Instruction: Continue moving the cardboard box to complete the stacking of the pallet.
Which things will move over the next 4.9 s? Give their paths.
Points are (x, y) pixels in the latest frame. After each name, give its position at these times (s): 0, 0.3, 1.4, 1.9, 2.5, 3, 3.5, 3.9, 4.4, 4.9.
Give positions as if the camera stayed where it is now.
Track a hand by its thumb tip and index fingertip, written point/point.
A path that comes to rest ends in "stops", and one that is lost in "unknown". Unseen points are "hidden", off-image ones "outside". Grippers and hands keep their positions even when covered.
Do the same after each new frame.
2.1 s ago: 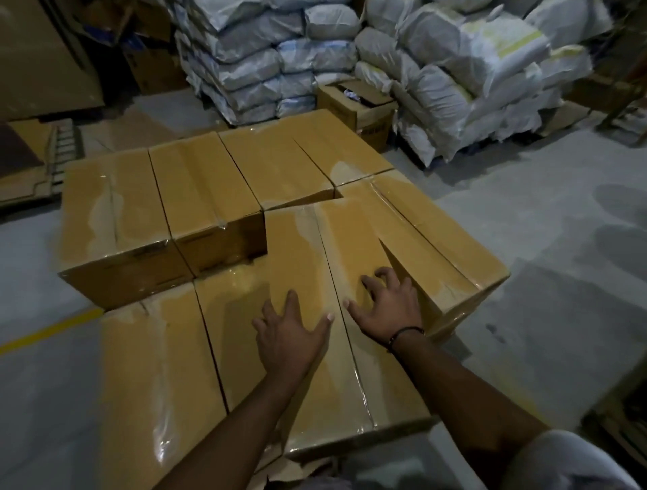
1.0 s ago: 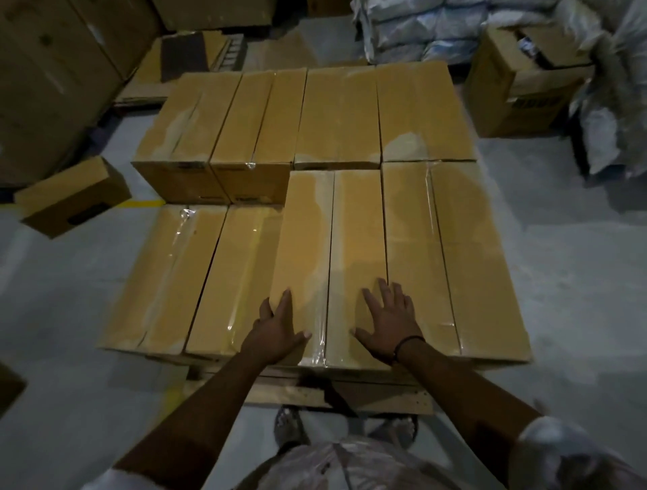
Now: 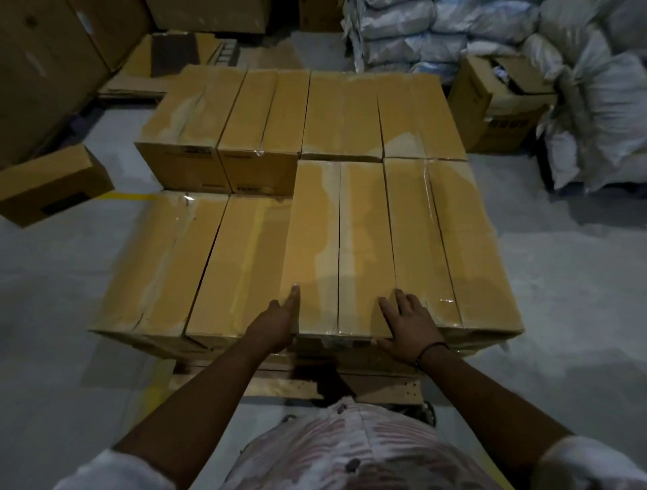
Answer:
taped brown cardboard box: (340, 242) (337, 236) (336, 232) (336, 232) (335, 230) (335, 230) (335, 229) (336, 229) (339, 228) (341, 227)
left hand: (291, 341)/(295, 282) (292, 331)/(297, 273) (286, 327)/(298, 270) (286, 326)/(297, 270) (286, 320)/(297, 267) (284, 321)/(296, 267) (286, 321)/(295, 268) (285, 320)/(295, 267) (289, 326)/(294, 274) (283, 312)/(272, 280)
right hand: (374, 338)/(383, 294) (374, 329)/(383, 286) (382, 327)/(381, 288) (406, 316)/(383, 285) (393, 324)/(387, 288) (399, 325)/(387, 289) (403, 315)/(390, 288) (403, 317)/(392, 290) (378, 323)/(390, 292) (345, 307)/(359, 282)

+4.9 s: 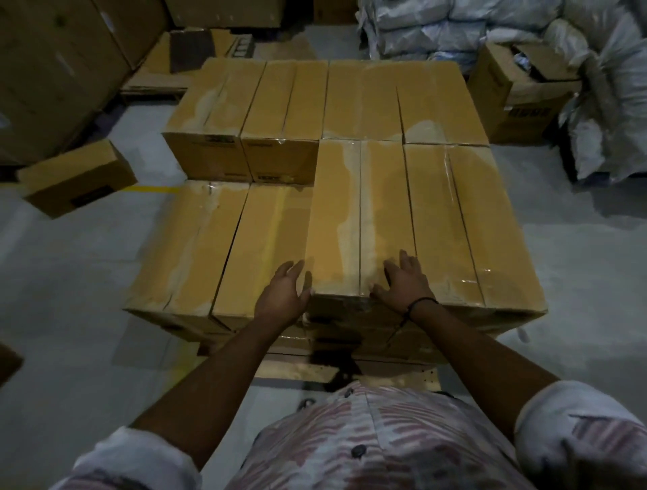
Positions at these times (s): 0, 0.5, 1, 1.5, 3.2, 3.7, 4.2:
taped brown cardboard box: (8, 364) (8, 364) (8, 364) (8, 364) (8, 364) outside outside
left hand: (310, 289)/(299, 259) (230, 337)/(202, 324) (98, 412)/(69, 410) outside outside unknown
right hand: (369, 285)/(383, 263) (284, 301)/(279, 275) (158, 357)/(154, 333) outside outside outside outside

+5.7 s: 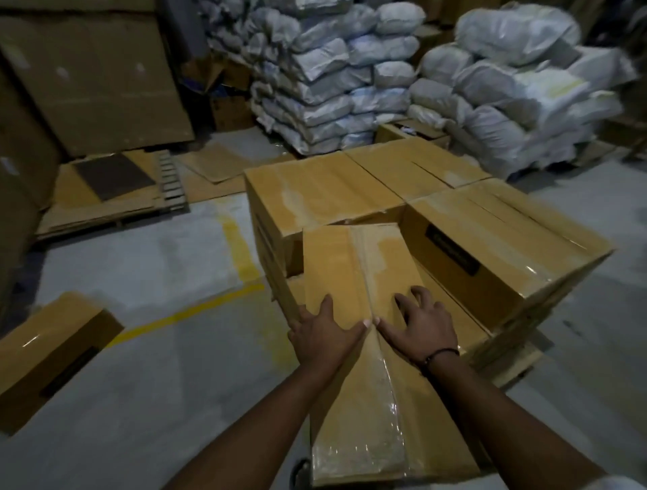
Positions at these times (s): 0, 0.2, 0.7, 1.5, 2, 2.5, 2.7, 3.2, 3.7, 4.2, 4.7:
taped brown cardboard box: (374, 333) (395, 309) (433, 265) (460, 259) (467, 264) (478, 255) (476, 254) (472, 255) (467, 255) (468, 251) (474, 247)
left hand: (368, 318)/(326, 296) (389, 294)/(353, 275) (423, 259)/(398, 249) (467, 339)/(442, 313) (461, 342)/(447, 318) (471, 313)/(461, 311) (470, 316)/(457, 311) (465, 327)/(442, 310) (436, 282)/(416, 290) (453, 295)/(414, 290) (494, 306)/(452, 288)
right hand: (376, 319)/(396, 298) (396, 295)/(416, 277) (434, 252)/(442, 241) (495, 335)/(479, 305) (512, 323)/(495, 289) (523, 304)/(501, 275) (521, 299)/(500, 279) (517, 302)/(499, 278) (516, 308)/(501, 285) (516, 291)/(513, 285) (503, 288)/(483, 267)

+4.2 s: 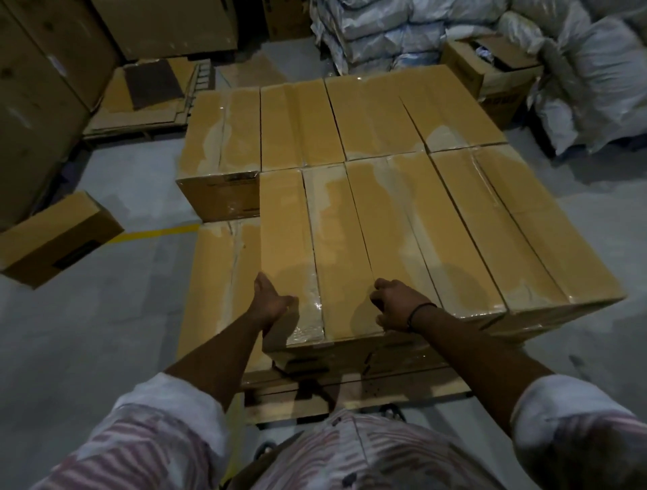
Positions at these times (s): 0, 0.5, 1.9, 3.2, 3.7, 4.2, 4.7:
left hand: (296, 297)/(264, 276) (336, 327)/(303, 288) (133, 388)/(117, 352) outside outside outside (0, 213)/(9, 211)
right hand: (378, 318)/(381, 309) (370, 307)/(366, 273) (115, 355)/(127, 320) outside outside outside (19, 219)/(42, 220)

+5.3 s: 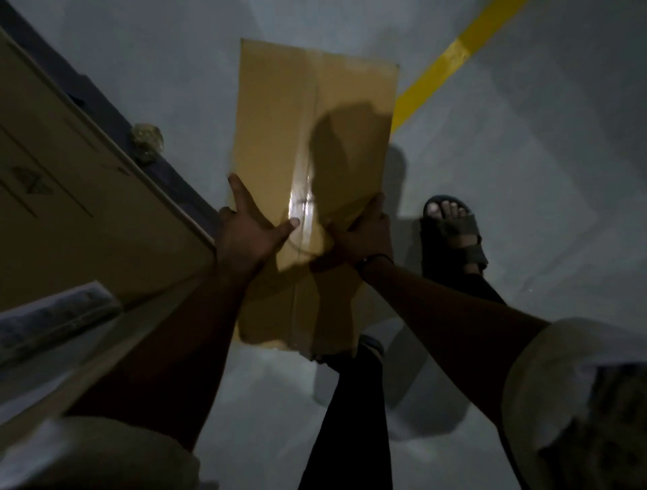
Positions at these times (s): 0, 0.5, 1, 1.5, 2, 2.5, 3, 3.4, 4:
taped brown cardboard box: (306, 197) outside hidden hidden hidden hidden hidden hidden hidden

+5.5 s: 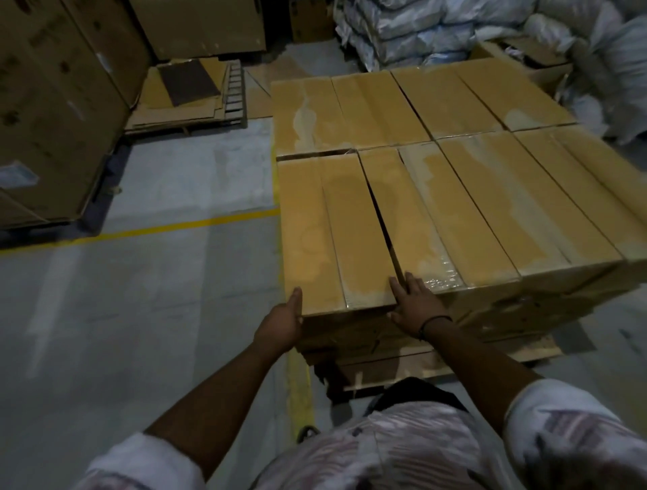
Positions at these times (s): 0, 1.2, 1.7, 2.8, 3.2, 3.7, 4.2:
left hand: (301, 316)/(297, 285) (294, 311)/(294, 292) (301, 308)/(301, 291) (301, 307)/(300, 293) (296, 307)/(300, 300) (295, 310)/(302, 302) (299, 302)/(305, 305)
right hand: (389, 313)/(394, 275) (392, 301)/(394, 279) (400, 298)/(403, 284) (406, 284)/(398, 270) (407, 286)/(398, 272) (409, 290)/(402, 279) (376, 300)/(385, 267)

